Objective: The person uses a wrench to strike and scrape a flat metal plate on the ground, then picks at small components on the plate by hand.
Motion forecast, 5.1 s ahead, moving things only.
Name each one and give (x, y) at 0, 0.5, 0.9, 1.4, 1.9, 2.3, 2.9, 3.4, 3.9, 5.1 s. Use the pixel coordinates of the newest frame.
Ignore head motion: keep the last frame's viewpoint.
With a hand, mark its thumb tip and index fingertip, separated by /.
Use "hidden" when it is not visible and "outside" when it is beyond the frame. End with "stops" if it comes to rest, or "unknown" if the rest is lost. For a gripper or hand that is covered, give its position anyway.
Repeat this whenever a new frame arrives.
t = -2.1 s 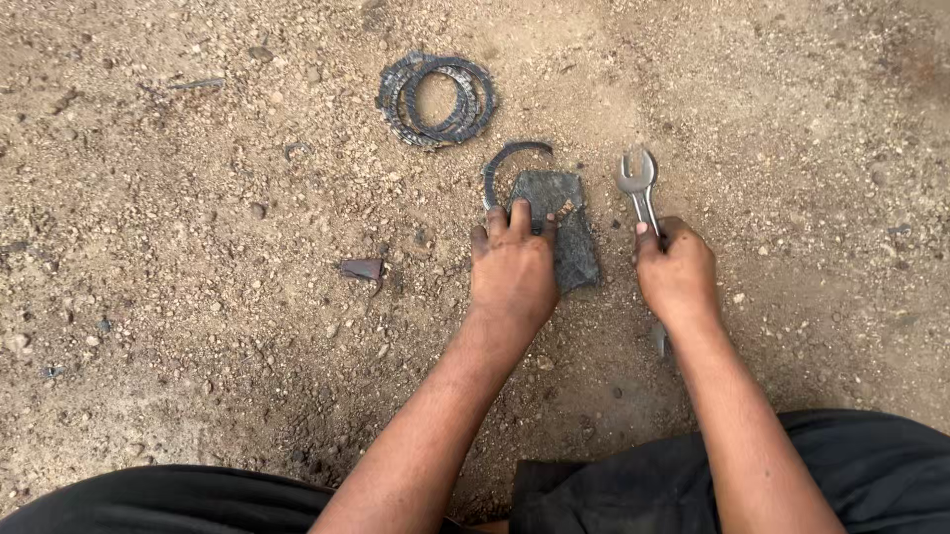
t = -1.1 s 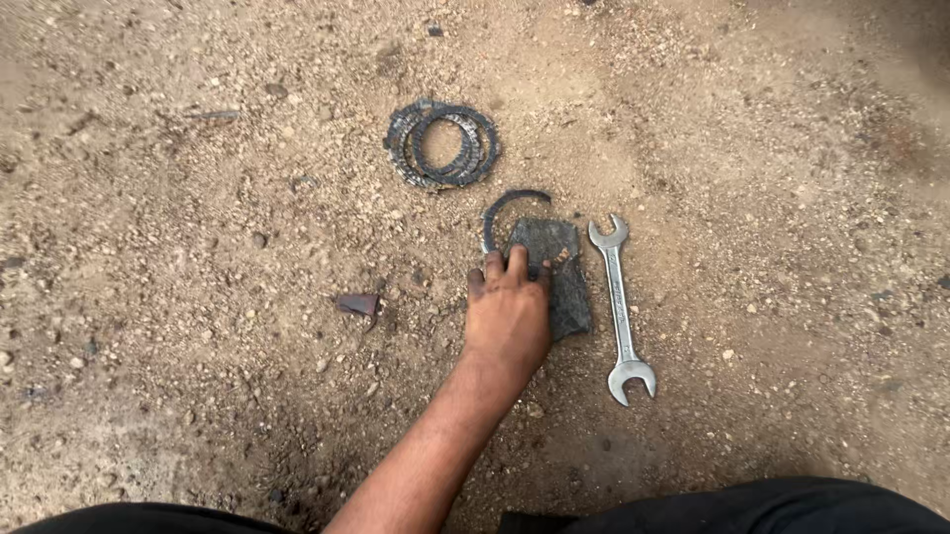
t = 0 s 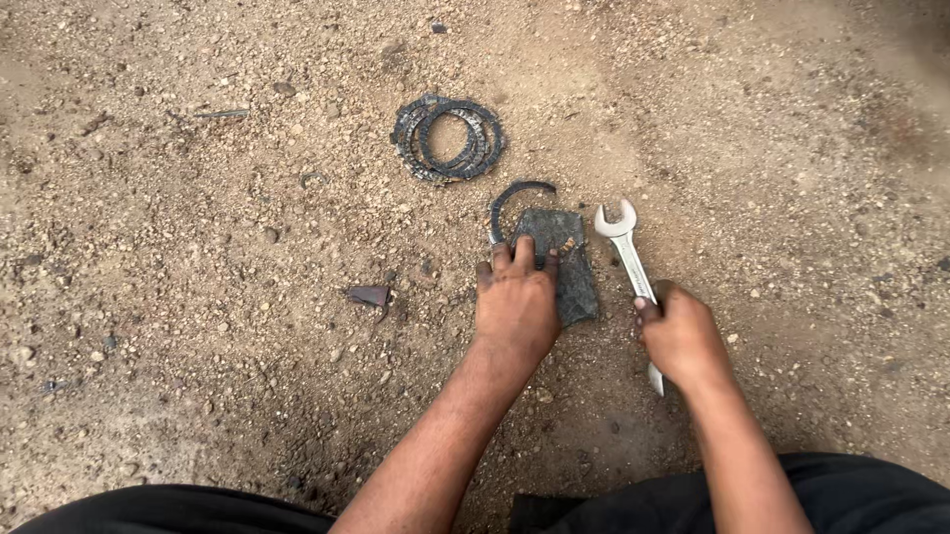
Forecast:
silver double open-ended wrench: (640, 289) (626, 288) (615, 291) (638, 267) (634, 285) (628, 292) (627, 298) (640, 269) (633, 292) (631, 301)
right hand: (639, 305)/(639, 306) (621, 296)/(627, 309) (610, 298)/(622, 301) (630, 286)/(624, 287) (618, 286)/(626, 290) (618, 289)/(630, 302) (619, 295)/(630, 300) (622, 276)/(626, 282) (618, 285)/(627, 288) (605, 290)/(625, 310)

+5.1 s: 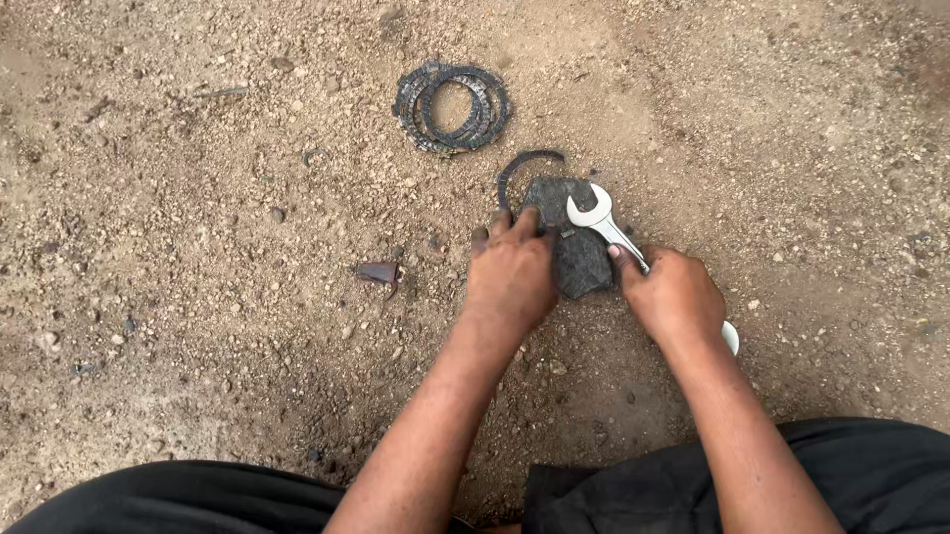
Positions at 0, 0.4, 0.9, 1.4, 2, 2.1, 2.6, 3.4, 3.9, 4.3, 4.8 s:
silver double open-ended wrench: (644, 267) (644, 267) (653, 241) (649, 265) (646, 263) (645, 244) (651, 264) (651, 263) (647, 238) stops
right hand: (616, 257)/(638, 277) (620, 249)/(634, 273) (628, 236)/(647, 263) (622, 251)/(640, 267) (626, 248)/(644, 263) (630, 229)/(636, 258) (629, 251)/(648, 268) (618, 244)/(638, 261) (630, 228)/(634, 256) (613, 245)/(630, 260) (631, 233)/(641, 253)

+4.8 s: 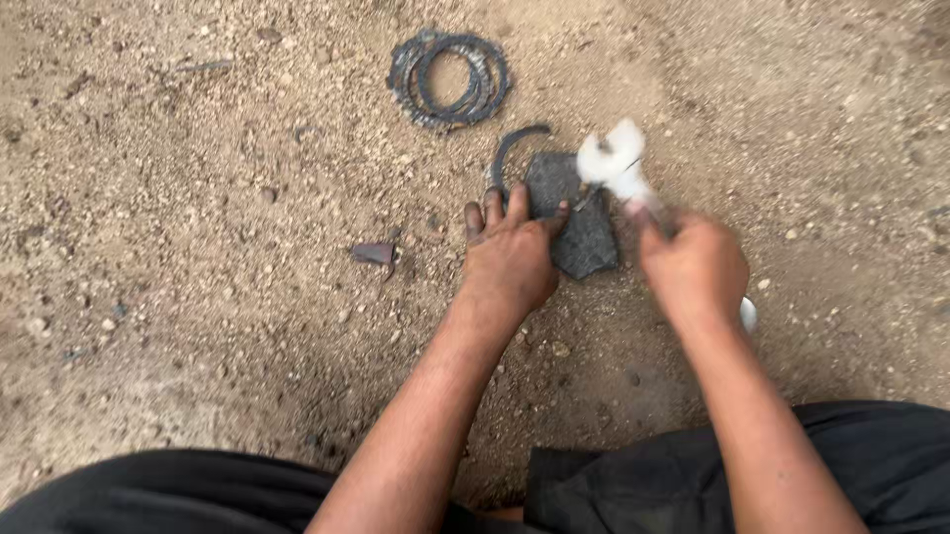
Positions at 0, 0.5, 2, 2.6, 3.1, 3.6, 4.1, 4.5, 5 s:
silver double open-ended wrench: (658, 220) (653, 250) (643, 251) (688, 241) (717, 233) (709, 266) stops
broken C-shaped clutch plate: (497, 168) (496, 171) (496, 171) (505, 187) (505, 187) (505, 182) (498, 198) (497, 198) (506, 195)
small reddish-brown sandpaper piece: (374, 252) (374, 252) (374, 252) (323, 202) (485, 209) (632, 216) (579, 226) stops
left hand: (534, 256)/(567, 208) (536, 262)/(566, 212) (536, 258)/(569, 211) (398, 219)/(394, 200) (469, 210)/(451, 217) (563, 237)/(578, 206) (549, 264)/(564, 243) (551, 231)/(462, 185) (563, 245)/(494, 217)
right hand: (637, 214)/(647, 234) (627, 230)/(647, 238) (623, 234)/(648, 253) (702, 227)/(720, 234) (687, 216)/(687, 211) (634, 217)/(630, 211) (585, 227)/(600, 223) (587, 235)/(600, 234) (582, 241)/(606, 242)

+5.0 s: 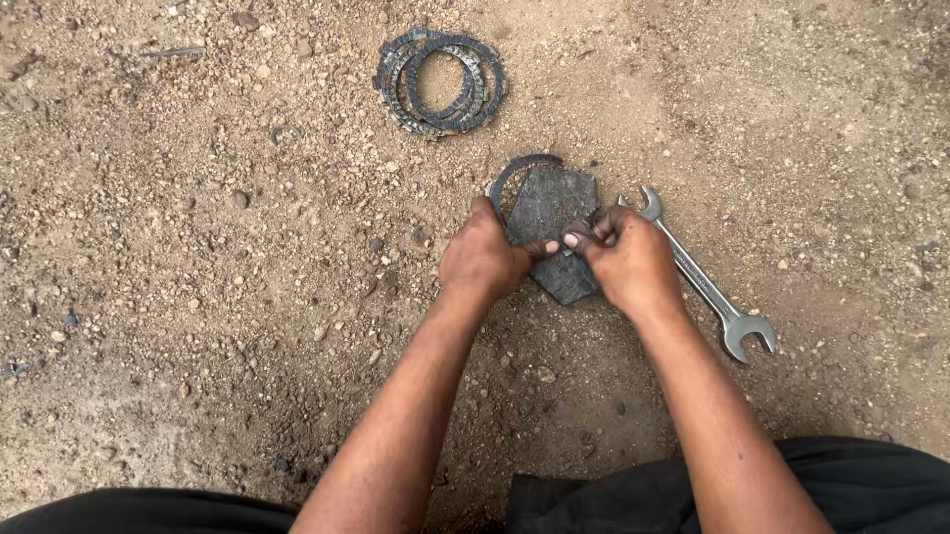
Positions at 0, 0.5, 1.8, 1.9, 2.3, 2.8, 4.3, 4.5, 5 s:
small reddish-brown sandpaper piece: (574, 230) (596, 224) (585, 240) (598, 234) (594, 232) (589, 238) (593, 236) (595, 230) (600, 216)
left hand: (554, 249)/(481, 213) (560, 252)/(488, 224) (557, 251)/(489, 228) (560, 254)/(491, 228) (561, 256)/(501, 239) (563, 251)/(500, 234) (564, 244)/(490, 225) (565, 251)/(492, 230) (568, 252)/(495, 232)
right hand: (571, 244)/(595, 246) (591, 227)/(597, 234) (588, 234)/(602, 251) (596, 236)/(612, 251) (596, 234)/(609, 239) (586, 235)/(605, 255) (585, 229)/(602, 233) (596, 216)/(611, 230) (594, 214)/(608, 229)

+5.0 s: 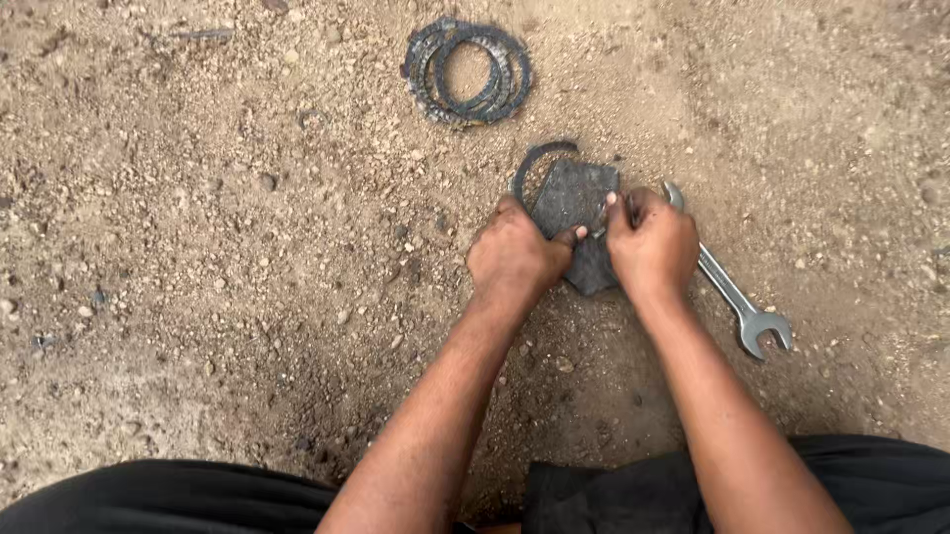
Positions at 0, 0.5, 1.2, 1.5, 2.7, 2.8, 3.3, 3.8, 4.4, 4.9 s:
right hand: (609, 201)/(622, 217) (599, 212)/(615, 228) (597, 214)/(609, 225) (597, 215)/(605, 226) (609, 207)/(617, 221) (603, 219)/(617, 230) (604, 215)/(613, 225) (654, 186)/(646, 183) (635, 204)/(632, 186) (629, 209)/(631, 197)

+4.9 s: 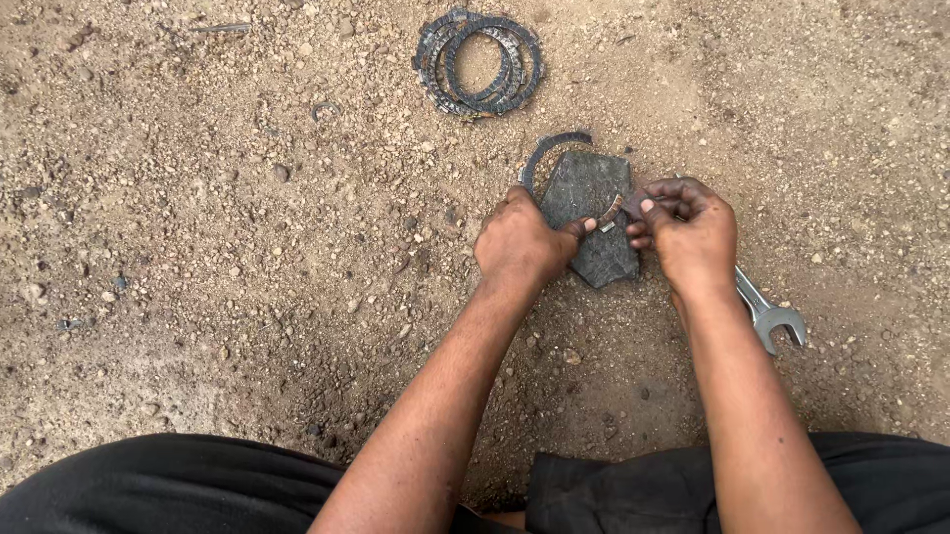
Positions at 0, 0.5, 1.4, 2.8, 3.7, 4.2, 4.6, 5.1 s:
small reddish-brown sandpaper piece: (634, 203) (621, 212) (621, 199) (616, 211) (615, 217) (616, 202) (620, 194) (614, 205)
right hand: (644, 204)/(647, 192) (637, 211)/(648, 211) (627, 206)/(627, 201) (615, 216)/(623, 209) (629, 234)/(636, 213) (607, 271)/(617, 202) (625, 260)/(614, 206) (627, 196)/(632, 180)

